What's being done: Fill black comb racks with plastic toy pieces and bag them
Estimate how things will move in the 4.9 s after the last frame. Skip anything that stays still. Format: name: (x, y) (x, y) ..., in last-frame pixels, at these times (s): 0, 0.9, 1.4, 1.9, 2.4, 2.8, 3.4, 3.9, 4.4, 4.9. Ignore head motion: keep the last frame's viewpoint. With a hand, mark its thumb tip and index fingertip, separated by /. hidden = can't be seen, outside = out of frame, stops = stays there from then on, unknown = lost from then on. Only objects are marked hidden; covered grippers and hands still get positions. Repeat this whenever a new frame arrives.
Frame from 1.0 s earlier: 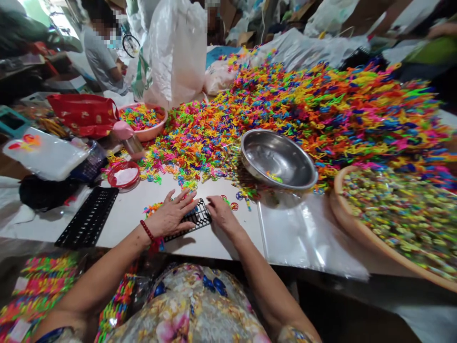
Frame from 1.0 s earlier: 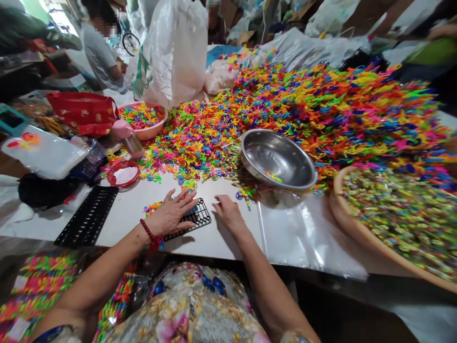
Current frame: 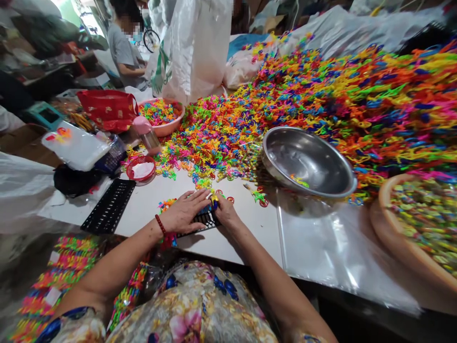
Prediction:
blue and yellow toy bicycle: (214, 201) (211, 210) hidden hidden hidden hidden hidden hidden hidden hidden
green toy bicycle with red wheels: (228, 200) (228, 200) (228, 200) (234, 201) (218, 198) (216, 204) hidden hidden hidden hidden
green toy bicycle with red wheels: (259, 198) (255, 200) (253, 200) (237, 197) stops
left hand: (206, 227)/(213, 202) (205, 225)/(215, 201) (209, 225)/(218, 205) (206, 225)/(218, 200) (201, 222)/(218, 200) (207, 226)/(220, 199) (205, 219)/(213, 199) (200, 220)/(209, 196) stops
right hand: (212, 202)/(211, 203) (247, 194)/(246, 192) (263, 201)/(257, 193) (241, 201)/(237, 198) (216, 202)/(211, 203) (215, 204)/(208, 201) (237, 185)/(233, 181) (226, 183)/(226, 178) (212, 199)/(208, 195) (211, 191)/(211, 192)

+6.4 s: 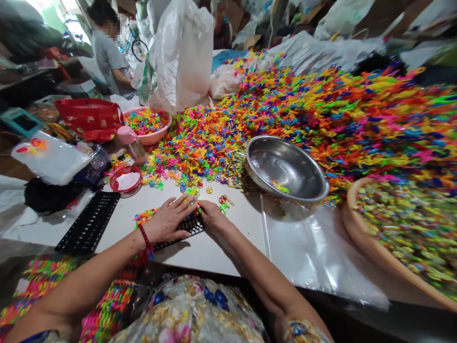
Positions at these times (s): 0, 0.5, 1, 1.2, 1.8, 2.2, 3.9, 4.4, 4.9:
black comb rack with colorful toys: (174, 228) (157, 221) (150, 215) (145, 214) stops
bunch of small yellowish wrapped sticks: hidden hidden (234, 188) (236, 189) (232, 217) (230, 236) stops
left hand: (189, 234)/(199, 205) (172, 218)/(177, 193) (165, 209)/(165, 186) (171, 213)/(172, 191) (196, 196)/(195, 194) unknown
right hand: (199, 208)/(193, 204) (236, 188)/(234, 182) (236, 192)/(235, 191) (235, 192)/(235, 190) (244, 183)/(241, 184) (219, 228)/(221, 228) (224, 230)/(222, 232) stops

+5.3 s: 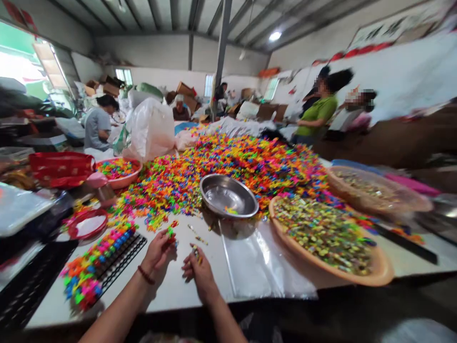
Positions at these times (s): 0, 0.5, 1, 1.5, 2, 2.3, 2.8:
green toy bicycle with red wheels: (171, 232) (171, 253) (172, 263) (171, 261) (172, 263) (182, 239) (182, 239)
bunch of small yellowish wrapped sticks: (196, 252) (193, 264) (189, 274) (189, 274) (184, 282) (201, 265) (199, 264)
left hand: (173, 233)/(170, 230) (175, 250)/(174, 257) (177, 256)/(176, 265) (175, 254)/(175, 264) (179, 257)/(175, 269) (172, 236)/(172, 238) (160, 220)/(161, 218)
right hand: (192, 250)/(192, 243) (184, 263)/(185, 260) (179, 272)/(179, 272) (178, 273)/(179, 271) (176, 278)/(173, 275) (196, 260)/(199, 250) (192, 263)/(191, 259)

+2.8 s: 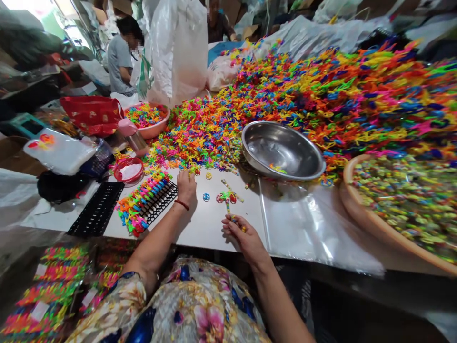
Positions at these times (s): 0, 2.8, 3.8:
bunch of small yellowish wrapped sticks: (236, 223) hidden (225, 220)
yellow toy bicycle: hidden (201, 193) (203, 212)
left hand: (193, 175)/(194, 174) (194, 184)/(196, 190) (200, 208)/(200, 208)
right hand: (229, 222)/(227, 216) (184, 170)/(186, 174) (217, 221)/(218, 222)

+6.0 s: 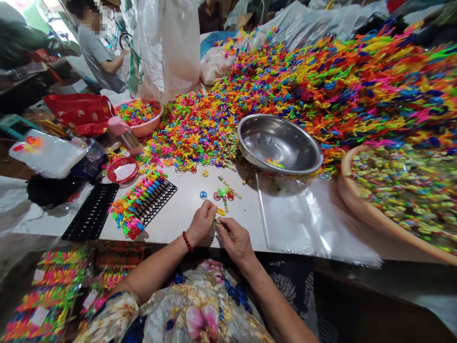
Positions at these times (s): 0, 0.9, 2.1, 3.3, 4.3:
yellow toy bicycle: (220, 213) (233, 193) stops
purple and yellow toy bicycle: hidden hidden (216, 193) (211, 202) (209, 209)
right hand: (218, 225)/(213, 222) (240, 190)/(237, 183) (221, 196)/(220, 190) (216, 210)/(215, 207) (223, 193)/(221, 190)

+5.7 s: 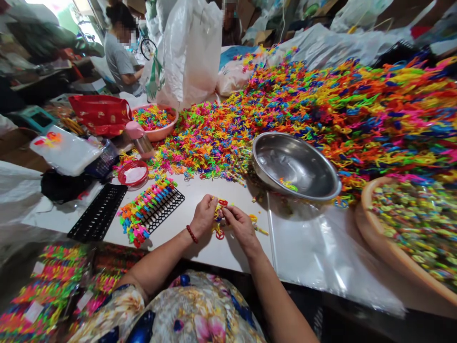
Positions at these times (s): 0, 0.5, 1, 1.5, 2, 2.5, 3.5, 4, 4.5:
bunch of small yellowish wrapped sticks: hidden hidden hidden hidden hidden hidden (235, 225) (221, 246) (221, 243)
yellow toy bicycle with red wheels: (220, 209) (222, 210) (226, 212) (226, 213) (232, 213) stops
green toy bicycle with purple wheel: hidden hidden hidden hidden hidden hidden (200, 203) (198, 215) (200, 219)
left hand: (219, 197)/(217, 204) (220, 198)/(218, 207) (222, 201)/(221, 209) (221, 202)/(220, 211) (212, 182)/(213, 182) unknown
right hand: (223, 209)/(219, 209) (225, 212)/(221, 210) (227, 213)/(222, 217) (227, 217)/(221, 214) (239, 200)/(238, 197) (240, 183)/(236, 179) (226, 222)/(227, 222) (211, 245)/(212, 243) (214, 243)/(213, 240)

